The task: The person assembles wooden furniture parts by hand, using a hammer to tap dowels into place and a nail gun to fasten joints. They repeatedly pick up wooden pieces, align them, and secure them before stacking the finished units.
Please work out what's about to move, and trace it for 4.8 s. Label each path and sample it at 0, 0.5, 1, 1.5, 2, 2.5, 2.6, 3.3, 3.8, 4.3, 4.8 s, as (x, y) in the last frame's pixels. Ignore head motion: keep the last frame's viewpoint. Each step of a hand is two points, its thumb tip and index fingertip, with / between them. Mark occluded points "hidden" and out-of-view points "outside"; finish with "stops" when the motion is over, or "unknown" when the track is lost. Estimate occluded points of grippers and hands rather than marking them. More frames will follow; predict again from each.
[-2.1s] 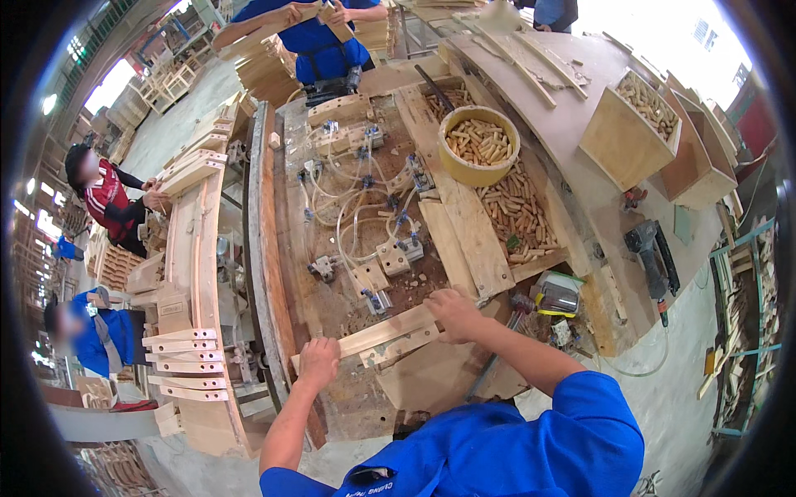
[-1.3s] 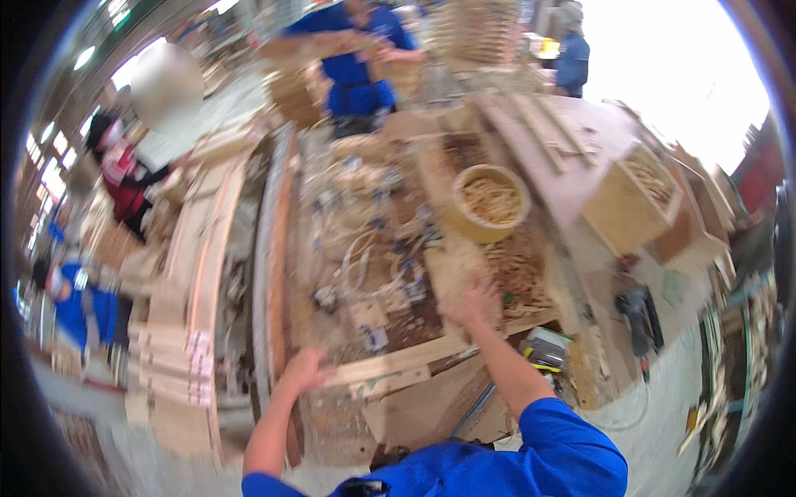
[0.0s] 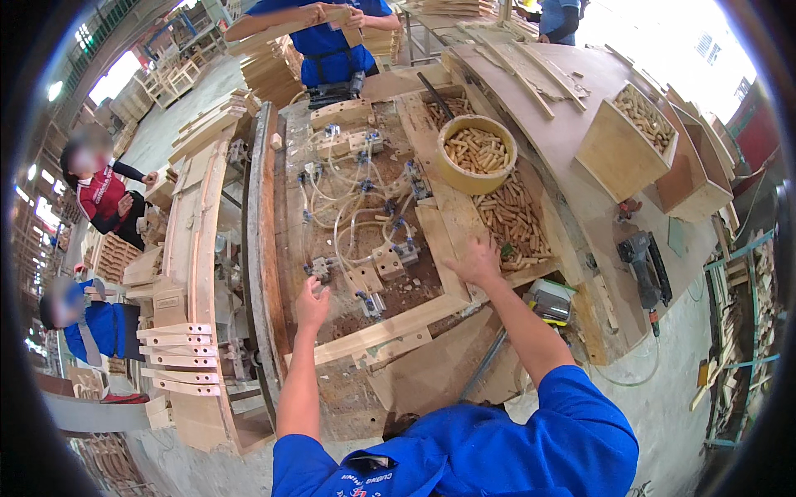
left hand: (329, 286)/(318, 274) (372, 357)/(371, 353) (423, 383)/(421, 379) stops
right hand: (450, 262)/(474, 229) (535, 339)/(540, 334) (552, 347)/(550, 352) (559, 344)/(559, 352) (559, 346)/(562, 350) (561, 344)/(564, 348) stops

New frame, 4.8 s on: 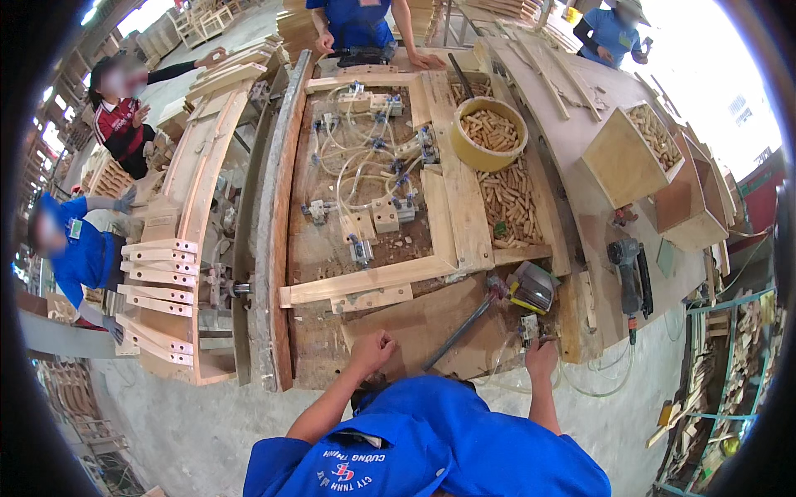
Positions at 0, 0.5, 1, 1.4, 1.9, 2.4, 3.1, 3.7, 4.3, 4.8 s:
right hand: (532, 338)/(542, 341) (539, 350)/(544, 348) (618, 278)/(638, 264) (559, 310)/(569, 299) (541, 355)/(542, 349) (541, 353)/(542, 348) (539, 353)/(540, 350) (539, 342)/(539, 340) (611, 283)/(629, 273) (616, 274)/(634, 255)

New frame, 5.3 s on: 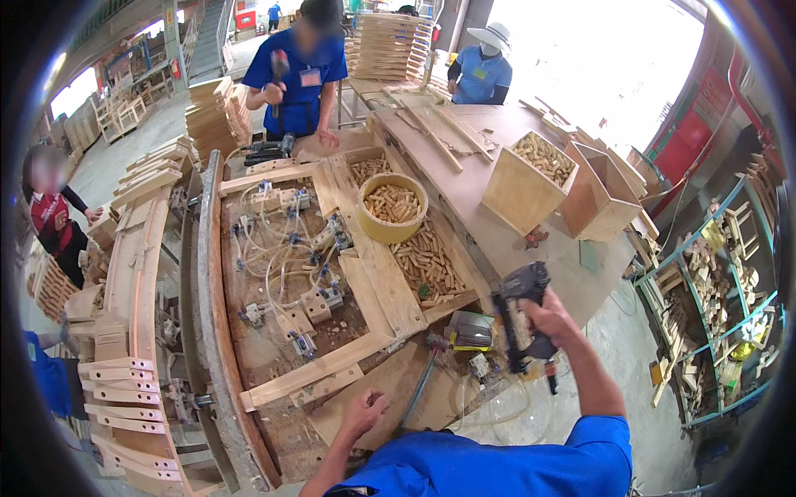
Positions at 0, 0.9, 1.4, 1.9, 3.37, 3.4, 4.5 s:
gray pneumatic nail gun: (526, 314) (422, 341) (415, 334) (411, 336) (413, 342) (417, 342) (551, 281)
left hand: (386, 397)/(384, 397) (414, 361)/(409, 342) (409, 354)/(406, 339) (405, 350)/(404, 338) (411, 355)/(416, 344) (413, 354)/(419, 344) (257, 346)/(253, 345)
right hand: (518, 303)/(525, 289) (421, 322)/(413, 324) (411, 315)/(405, 317) (405, 320)/(402, 318) (405, 328)/(404, 321) (407, 328)/(406, 321) (523, 298)/(524, 278)

